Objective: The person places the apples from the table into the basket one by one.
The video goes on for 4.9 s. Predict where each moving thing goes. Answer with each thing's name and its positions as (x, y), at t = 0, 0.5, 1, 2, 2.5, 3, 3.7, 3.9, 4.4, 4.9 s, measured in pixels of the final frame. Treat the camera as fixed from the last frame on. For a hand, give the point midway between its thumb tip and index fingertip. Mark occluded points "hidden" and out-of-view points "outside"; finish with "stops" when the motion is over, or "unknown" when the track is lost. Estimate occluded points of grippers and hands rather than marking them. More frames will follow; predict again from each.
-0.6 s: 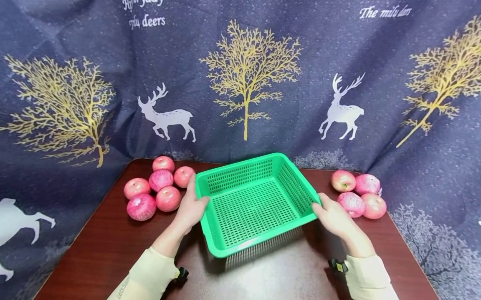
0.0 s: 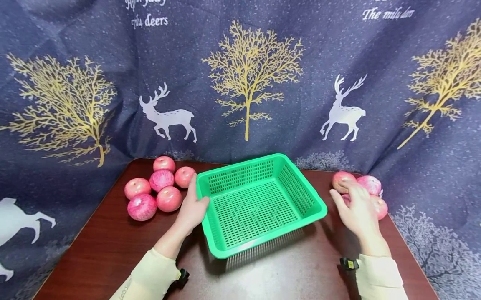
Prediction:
mottled pink apple: (351, 205) (351, 205) (351, 205) (351, 205) (349, 205) (346, 206) (344, 206) (345, 202) (345, 196) (341, 191)
right hand: (335, 188) (353, 194) (351, 195) (339, 198) (338, 200) (336, 203) (335, 201) (337, 197) (336, 189) (333, 185)

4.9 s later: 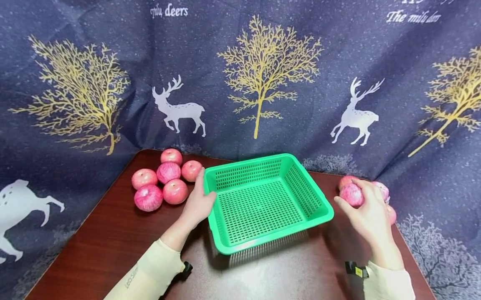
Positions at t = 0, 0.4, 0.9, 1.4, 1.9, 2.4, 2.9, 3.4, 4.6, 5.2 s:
mottled pink apple: (352, 196) (348, 194) (339, 192) (328, 190) (317, 189) (305, 185) (287, 180) (267, 174) (240, 182) (231, 191)
right hand: (343, 189) (339, 188) (330, 188) (318, 186) (306, 184) (295, 182) (276, 178) (256, 174) (230, 183) (222, 193)

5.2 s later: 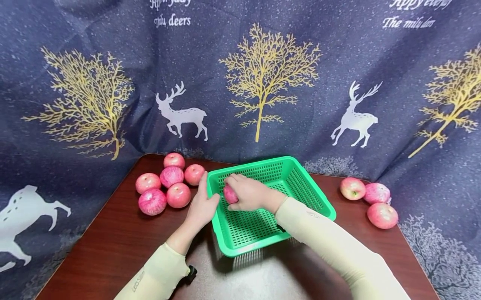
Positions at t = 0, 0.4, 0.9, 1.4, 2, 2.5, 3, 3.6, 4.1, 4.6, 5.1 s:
right hand: (225, 196) (223, 197) (220, 199) (219, 202) (225, 203) (223, 204) (222, 203) (222, 202) (224, 200) (228, 194) (238, 184)

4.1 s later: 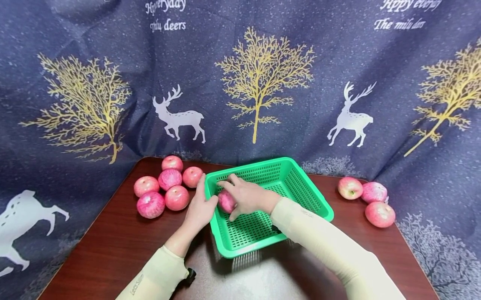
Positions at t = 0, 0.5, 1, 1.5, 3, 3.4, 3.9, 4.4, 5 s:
right hand: (222, 202) (226, 195) (235, 185) (248, 175) (309, 174) (323, 174) (343, 175) (358, 178) (372, 181)

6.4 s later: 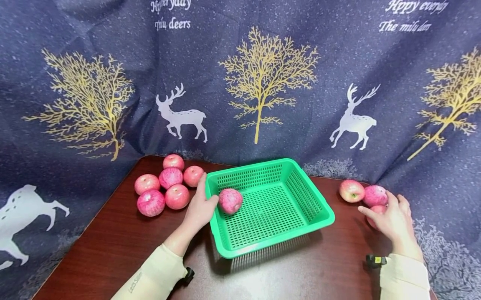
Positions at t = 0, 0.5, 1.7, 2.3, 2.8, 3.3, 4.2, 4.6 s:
smooth red apple: (380, 217) (380, 217) (380, 217) (380, 217) (383, 212) (380, 205) (372, 197) (369, 195)
right hand: (376, 200) (374, 201) (376, 213) (376, 214) (379, 209) (375, 199) (367, 190) (360, 187)

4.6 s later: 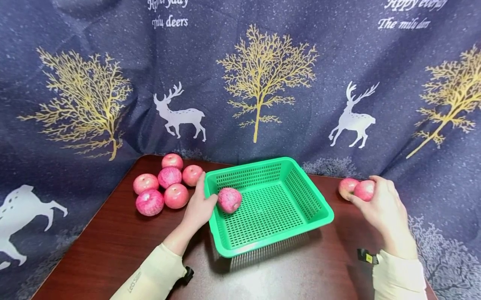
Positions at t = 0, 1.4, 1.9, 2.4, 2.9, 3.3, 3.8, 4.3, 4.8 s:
smooth red apple: (368, 193) (341, 190) (328, 190) (316, 186) (302, 182) (290, 181) (280, 179) (269, 175) (263, 179)
right hand: (359, 185) (334, 185) (320, 185) (307, 182) (292, 179) (282, 179) (270, 181) (260, 178) (254, 183)

